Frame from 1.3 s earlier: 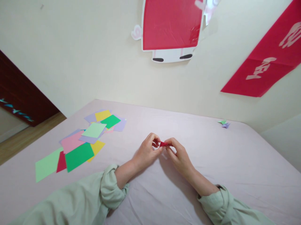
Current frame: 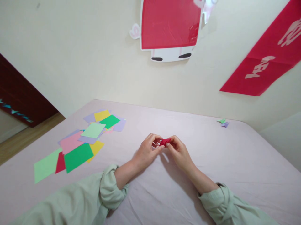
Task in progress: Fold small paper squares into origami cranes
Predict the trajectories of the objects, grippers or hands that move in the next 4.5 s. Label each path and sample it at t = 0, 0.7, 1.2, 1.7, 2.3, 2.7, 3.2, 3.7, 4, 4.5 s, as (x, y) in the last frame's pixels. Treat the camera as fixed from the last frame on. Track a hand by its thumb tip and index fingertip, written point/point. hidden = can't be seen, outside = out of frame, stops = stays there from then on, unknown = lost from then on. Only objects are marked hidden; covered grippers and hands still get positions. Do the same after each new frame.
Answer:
left hand: (163, 146)/(163, 142) (161, 146)/(162, 143) (161, 145)/(161, 143) (161, 146)/(161, 144) (161, 146)/(163, 146) (160, 145)/(162, 146) (162, 143)/(162, 146) (162, 142)/(162, 146) (161, 140)/(160, 142) (159, 146)/(164, 140)

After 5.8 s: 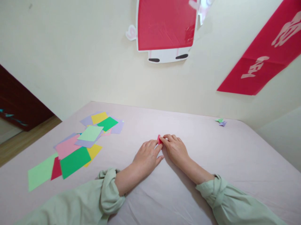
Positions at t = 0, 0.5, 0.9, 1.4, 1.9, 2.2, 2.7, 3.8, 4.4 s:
left hand: (162, 157)/(163, 146) (161, 157)/(163, 146) (161, 156)/(163, 145) (159, 149)/(162, 139) (158, 159)/(160, 145) (158, 160)/(161, 150) (156, 151)/(162, 143) (160, 143)/(159, 143) (159, 139)/(157, 140)
right hand: (164, 144)/(159, 138) (164, 145)/(158, 139) (165, 141)/(160, 134) (166, 147)/(160, 141) (168, 154)/(161, 147) (169, 157)/(161, 151) (167, 144)/(161, 144) (165, 144)/(161, 142) (163, 138)/(163, 140)

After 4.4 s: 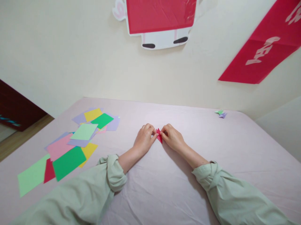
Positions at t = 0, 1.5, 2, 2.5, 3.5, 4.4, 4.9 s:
left hand: (157, 134)/(156, 135) (155, 142)/(160, 136) (154, 143)/(158, 136) (155, 142)/(159, 135) (155, 140)/(160, 136) (152, 138)/(157, 135) (154, 137)/(155, 137)
right hand: (162, 133)/(162, 135) (164, 140)/(160, 136) (166, 138)/(162, 136) (166, 138)/(161, 138) (168, 124)/(165, 122) (159, 131)/(157, 129) (162, 135)/(157, 132)

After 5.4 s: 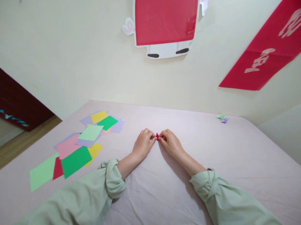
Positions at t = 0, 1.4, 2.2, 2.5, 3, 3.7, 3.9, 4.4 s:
red folded origami paper: (158, 136) (158, 136) (157, 136) (157, 137) (158, 136) (157, 139) (158, 139) (160, 143)
left hand: (156, 138)/(155, 140) (155, 138)/(158, 134) (153, 137)/(159, 136) (153, 138)/(159, 136) (152, 146)/(157, 141) (157, 142)/(158, 138) (153, 140)/(160, 139) (157, 145)/(161, 143)
right hand: (160, 138)/(160, 140) (161, 137)/(160, 138) (160, 144)/(154, 139) (164, 146)/(158, 140) (165, 147)/(159, 141) (166, 143)/(159, 141) (168, 141)/(162, 137) (165, 145)/(161, 144)

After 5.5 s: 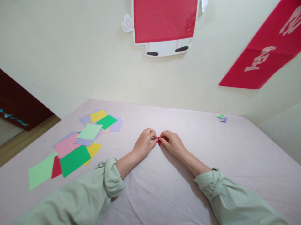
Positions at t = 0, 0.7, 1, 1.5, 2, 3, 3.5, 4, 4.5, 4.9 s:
left hand: (157, 139)/(157, 140) (156, 138)/(156, 140) (155, 140)/(156, 140) (153, 146)/(160, 141) (153, 147)/(159, 142) (155, 146)/(160, 142) (154, 146)/(160, 141) (153, 146)/(161, 140) (153, 147)/(160, 142) (155, 146)/(160, 141)
right hand: (161, 139)/(160, 141) (160, 139)/(161, 141) (161, 139)/(161, 141) (161, 139)/(162, 141) (161, 138)/(162, 141) (164, 138)/(162, 140) (165, 146)/(160, 142) (165, 149)/(160, 142) (166, 146)/(162, 143) (166, 137)/(162, 132)

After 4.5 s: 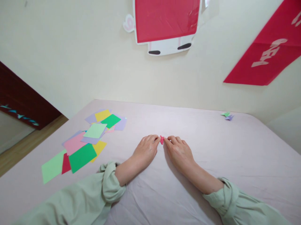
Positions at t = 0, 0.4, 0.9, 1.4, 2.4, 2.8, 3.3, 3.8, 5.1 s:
red folded origami paper: (162, 140) (162, 139) (162, 139) (157, 137) (162, 143) stops
left hand: (155, 146)/(162, 140) (157, 144)/(162, 140) (157, 144)/(162, 139) (156, 137)/(157, 139) (159, 144)/(163, 143) (159, 144)/(163, 142) (161, 140)/(160, 142) stops
right hand: (168, 145)/(164, 141) (168, 135)/(164, 131) (170, 128)/(166, 127) (166, 132)/(163, 132) (166, 140)/(164, 141) (166, 142)/(164, 143) (166, 140)/(165, 143) stops

